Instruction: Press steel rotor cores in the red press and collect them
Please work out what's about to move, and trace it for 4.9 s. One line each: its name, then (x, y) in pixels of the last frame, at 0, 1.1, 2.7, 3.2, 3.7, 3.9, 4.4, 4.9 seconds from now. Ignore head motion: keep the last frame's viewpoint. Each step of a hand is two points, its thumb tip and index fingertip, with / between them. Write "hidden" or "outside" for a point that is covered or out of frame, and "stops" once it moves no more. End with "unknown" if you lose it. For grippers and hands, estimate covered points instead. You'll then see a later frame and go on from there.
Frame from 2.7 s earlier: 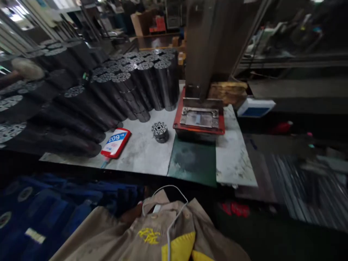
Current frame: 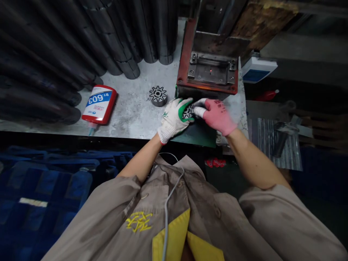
right hand: (196, 107)/(191, 107) (191, 99)/(191, 100) (198, 98)/(197, 96) (194, 96)/(199, 90) unknown

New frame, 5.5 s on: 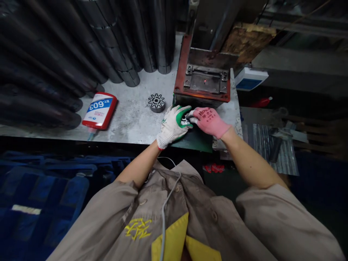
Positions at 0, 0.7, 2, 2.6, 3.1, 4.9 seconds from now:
right hand: (191, 120)/(189, 119) (199, 86)/(208, 80) (186, 117)/(186, 119) (190, 120)/(189, 120) (203, 68)/(215, 62) (196, 95)/(203, 78)

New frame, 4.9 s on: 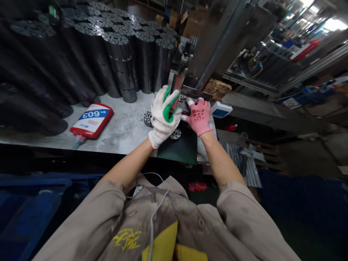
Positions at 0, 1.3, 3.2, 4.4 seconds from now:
right hand: (185, 116)/(190, 104) (188, 118)/(187, 116) (229, 184)/(227, 182) (223, 183)/(223, 183)

